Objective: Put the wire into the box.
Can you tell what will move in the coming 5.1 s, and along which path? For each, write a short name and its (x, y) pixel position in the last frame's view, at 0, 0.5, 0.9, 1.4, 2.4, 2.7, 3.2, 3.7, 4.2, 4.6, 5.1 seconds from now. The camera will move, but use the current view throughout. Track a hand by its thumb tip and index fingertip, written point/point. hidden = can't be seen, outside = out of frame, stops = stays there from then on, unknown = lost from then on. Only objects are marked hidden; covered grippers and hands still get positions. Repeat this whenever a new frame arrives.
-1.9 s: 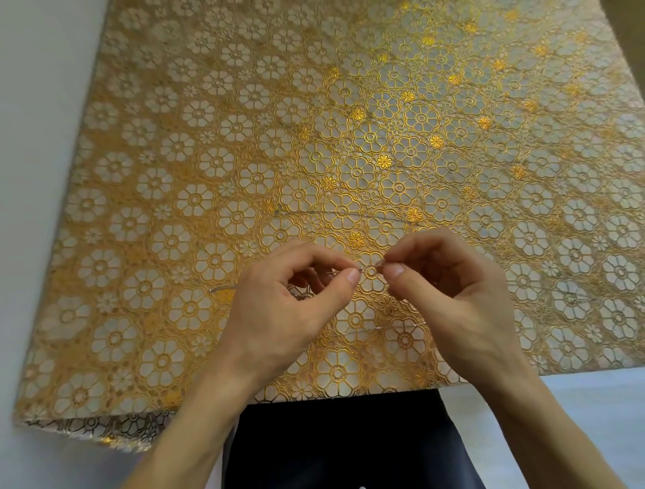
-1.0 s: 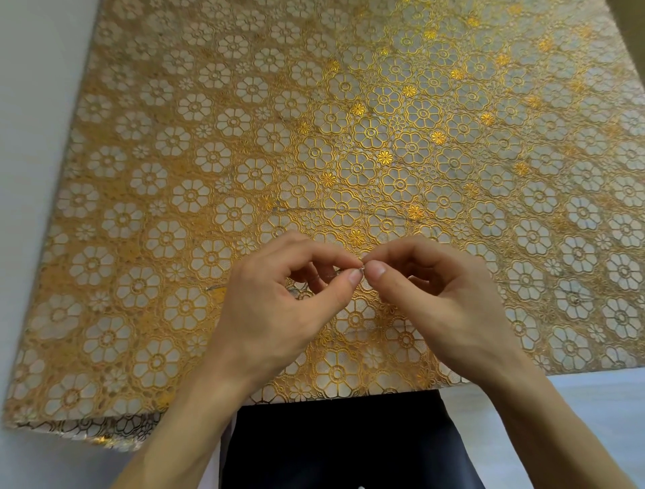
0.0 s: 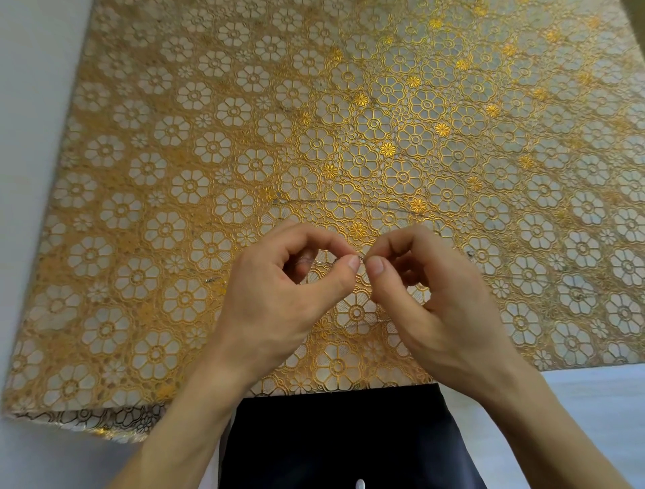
thin straight metal wire: (310, 279) (359, 259) (357, 256) (357, 260) (355, 261) (354, 264) (361, 271) (362, 285) (360, 282) (335, 258) (299, 266)
left hand: (360, 260)/(357, 252) (363, 268)/(362, 269) (359, 258)/(352, 255) (354, 265)/(355, 258) (356, 262)/(351, 257) (354, 264)/(348, 269) (358, 271)/(355, 275) (357, 286)/(358, 289) (357, 281)/(357, 281) (293, 267)/(301, 269) (218, 268)/(220, 277)
right hand: (371, 260)/(368, 263) (371, 260)/(369, 263) (368, 263)/(365, 258) (368, 258)/(361, 258) (362, 262)/(359, 258) (361, 265)/(357, 262) (369, 269)/(367, 267) (370, 283)/(370, 283) (364, 282)/(354, 259) (387, 237)/(374, 241) (377, 252)/(372, 238)

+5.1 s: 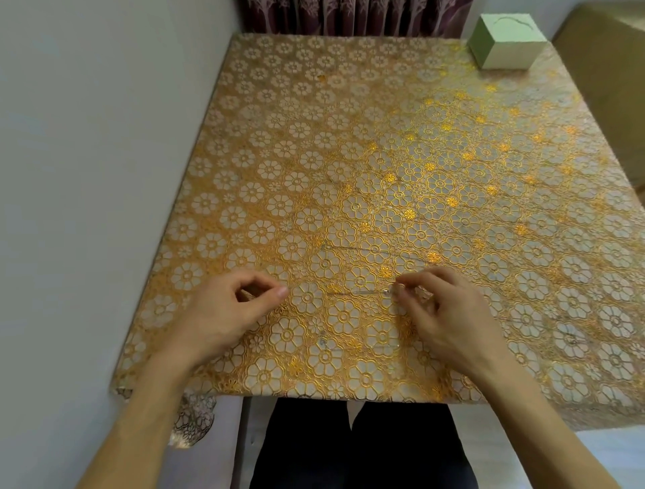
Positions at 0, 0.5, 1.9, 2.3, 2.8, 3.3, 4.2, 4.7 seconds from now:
thin straight metal wire: (341, 293) (350, 296) (396, 297) (407, 295) (409, 242) (398, 242) (388, 267) (379, 297)
left hand: (287, 287)/(285, 295) (347, 306)/(345, 311) (396, 307)/(385, 313) (397, 298)/(389, 304) (353, 234)/(348, 260) (324, 235)/(336, 252) (326, 263)/(318, 286) (328, 299)/(324, 289)
right hand: (399, 289)/(396, 278) (349, 317)/(344, 314) (401, 307)/(401, 310) (418, 292)/(417, 300) (476, 256)/(471, 264) (472, 250)/(488, 262) (455, 258)/(462, 261) (436, 256)/(432, 255)

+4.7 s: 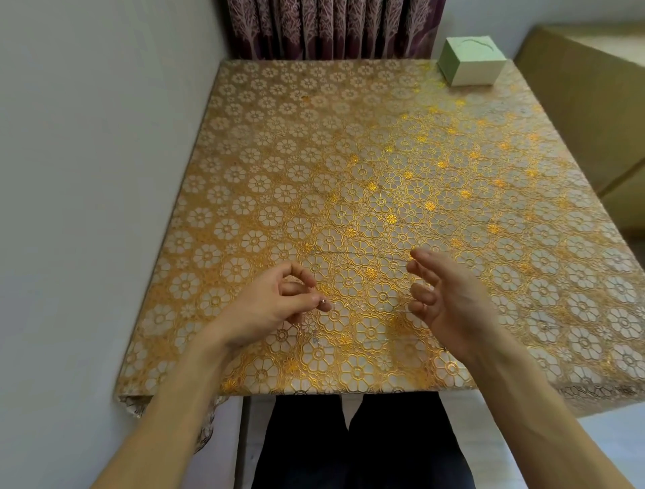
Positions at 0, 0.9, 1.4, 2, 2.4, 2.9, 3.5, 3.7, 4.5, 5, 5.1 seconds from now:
thin straight metal wire: (365, 293) (342, 289) (348, 288) (331, 299) (333, 293) (334, 290) (333, 289) (331, 291) (353, 287) (343, 277) (340, 274)
left hand: (318, 297)/(314, 289) (299, 284)/(301, 268) (308, 286)/(312, 268) (328, 310)/(331, 303) (329, 303)/(333, 306) (333, 297)/(336, 298) (331, 294)/(336, 298) (330, 293)/(334, 299) (352, 291)/(346, 294) (340, 281)/(334, 283) (338, 283)/(332, 276)
right hand: (414, 253)/(410, 253) (388, 280)/(385, 272) (398, 281)/(403, 277) (340, 303)/(340, 307) (347, 298)/(346, 301) (351, 299)/(351, 300) (349, 297)/(346, 296) (344, 298)/(342, 297) (350, 294)/(349, 301) (343, 286)/(342, 293) (340, 283)/(340, 290)

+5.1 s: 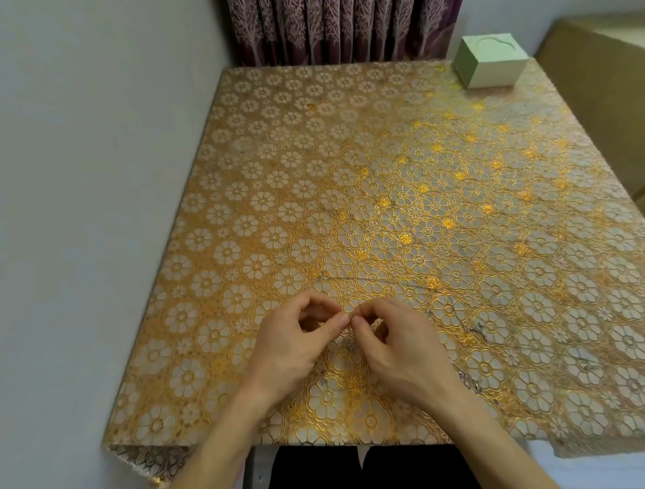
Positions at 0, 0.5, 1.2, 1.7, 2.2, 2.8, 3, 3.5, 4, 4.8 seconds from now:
thin straight metal wire: (351, 317) (335, 313) (325, 319) (303, 305) (290, 306) (327, 340) (338, 360) stops
tangled thin silver wire: (469, 381) (469, 381) (469, 381) (469, 381) hidden hidden hidden (471, 385) (500, 399) (502, 379)
left hand: (348, 319)/(341, 311) (341, 312)/(340, 316) (333, 315)/(332, 319) (308, 293)/(311, 297) (238, 279)/(243, 277) (251, 315)/(251, 307) (317, 346)/(321, 326) (361, 401)/(351, 384) (350, 394)/(337, 384) (442, 382)/(436, 333)
right hand: (351, 318)/(350, 326) (346, 310)/(347, 313) (340, 314)/(340, 314) (322, 304)/(324, 305) (364, 303)/(360, 313) (401, 327)/(398, 324) (409, 347)/(409, 333) (477, 401)/(480, 377) (500, 396)/(507, 399) (516, 371)/(508, 350)

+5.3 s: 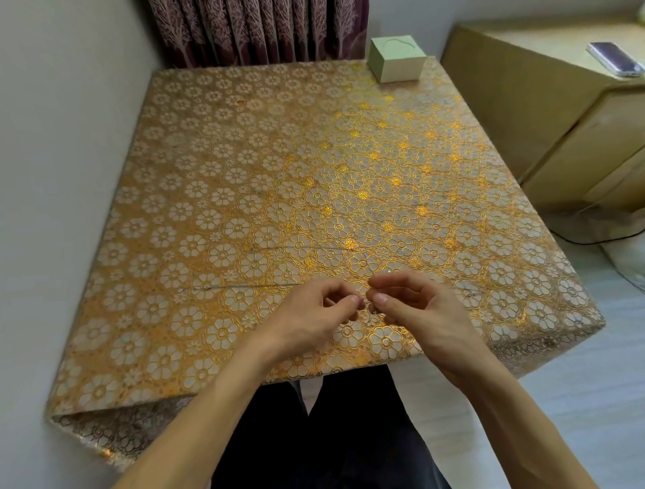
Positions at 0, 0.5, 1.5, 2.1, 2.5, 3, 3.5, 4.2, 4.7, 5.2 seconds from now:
tangled thin silver wire: (367, 301) (345, 302) (328, 293) (355, 301) (382, 299) (406, 297) (423, 296) (454, 290) (478, 305) (565, 358)
left hand: (357, 296)/(363, 305) (298, 272)/(312, 286) (279, 268)/(288, 280) (354, 287)/(357, 307) (307, 291)/(292, 318) (310, 273)/(299, 300) (328, 287)/(320, 316) (398, 269)/(395, 248) (395, 266)/(391, 264) (455, 288)/(447, 278)
right hand: (375, 298)/(372, 282) (376, 304)/(369, 284) (379, 281)/(373, 265) (375, 298)/(370, 275) (461, 303)/(448, 298) (488, 297)/(472, 290) (504, 294)/(494, 281) (500, 322)/(493, 304) (530, 345)/(536, 328) (613, 388)/(621, 379)

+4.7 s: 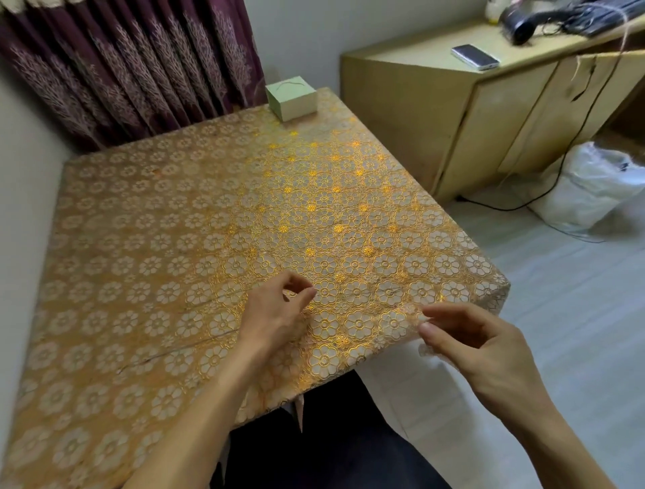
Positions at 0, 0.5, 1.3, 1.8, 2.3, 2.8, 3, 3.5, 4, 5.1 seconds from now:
tangled thin silver wire: (368, 308) (394, 331) (517, 363) outside outside outside outside outside hidden hidden
left hand: (314, 287)/(311, 286) (326, 303)/(324, 296) (471, 323)/(473, 319) (644, 260)/outside outside outside (639, 65)/(644, 62) (519, 19)/(519, 15) (390, 46)/(388, 47) (322, 109)/(318, 109)
right hand: (422, 328)/(424, 312) (467, 350)/(469, 341) (629, 408)/(636, 401) outside outside outside outside outside outside (271, 62)/(265, 61)

